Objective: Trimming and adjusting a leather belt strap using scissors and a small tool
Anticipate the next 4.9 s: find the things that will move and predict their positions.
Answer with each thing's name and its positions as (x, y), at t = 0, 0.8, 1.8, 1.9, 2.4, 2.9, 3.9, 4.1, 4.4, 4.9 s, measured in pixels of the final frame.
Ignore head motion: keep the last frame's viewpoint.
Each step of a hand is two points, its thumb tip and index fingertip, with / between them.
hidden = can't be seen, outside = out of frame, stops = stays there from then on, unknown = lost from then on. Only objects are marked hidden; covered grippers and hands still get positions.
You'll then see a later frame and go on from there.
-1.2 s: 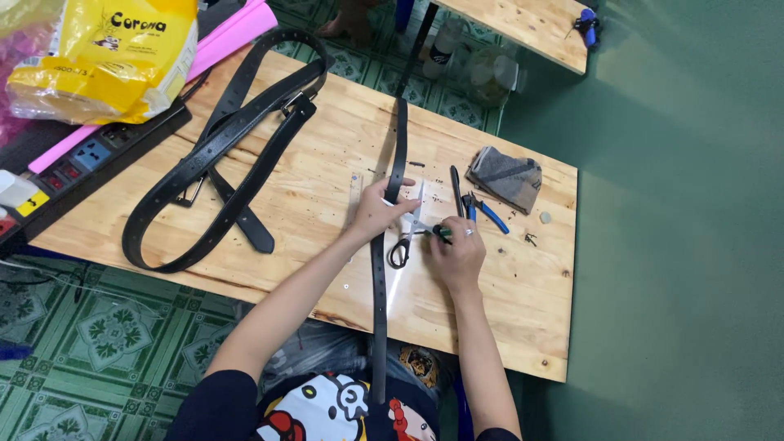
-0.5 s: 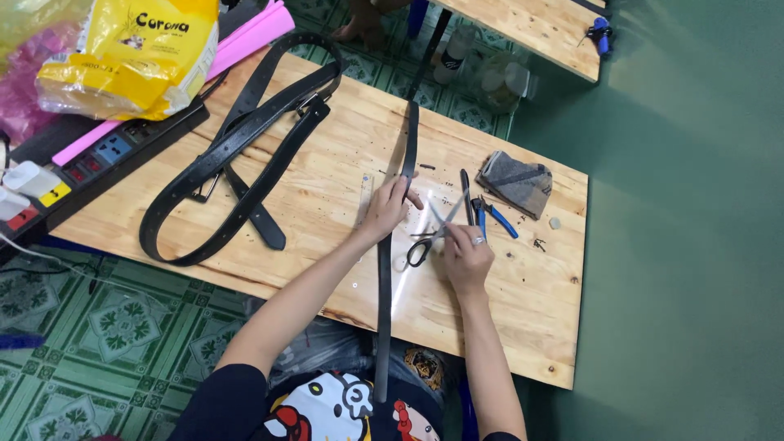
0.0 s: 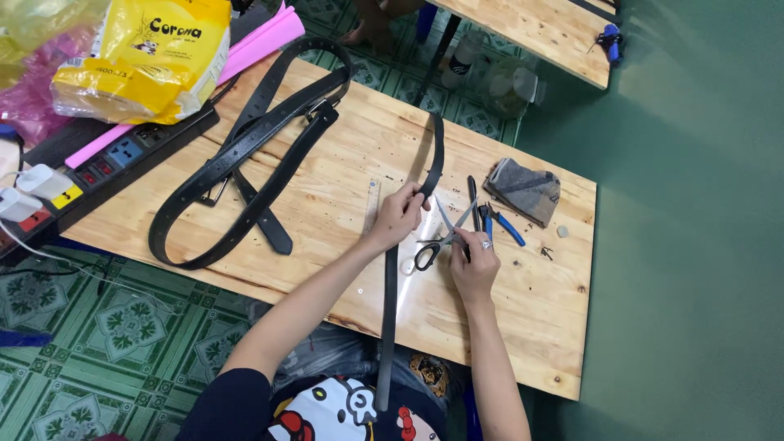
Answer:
left hand: (421, 194)/(428, 201) (423, 201)/(436, 183) (427, 202)/(431, 184) (428, 200)/(431, 185) (419, 198)/(423, 194) (418, 200)/(418, 195) (416, 201)/(431, 194) stops

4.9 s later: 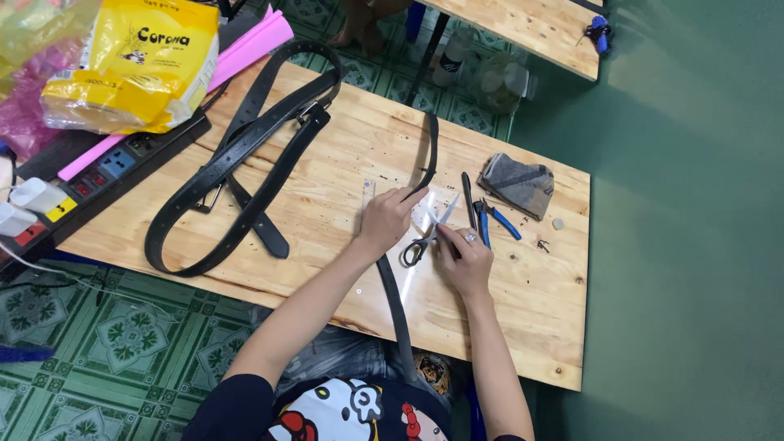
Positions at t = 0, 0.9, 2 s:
left hand: (407, 202)/(427, 192) (410, 200)/(415, 193) (411, 208)/(410, 199)

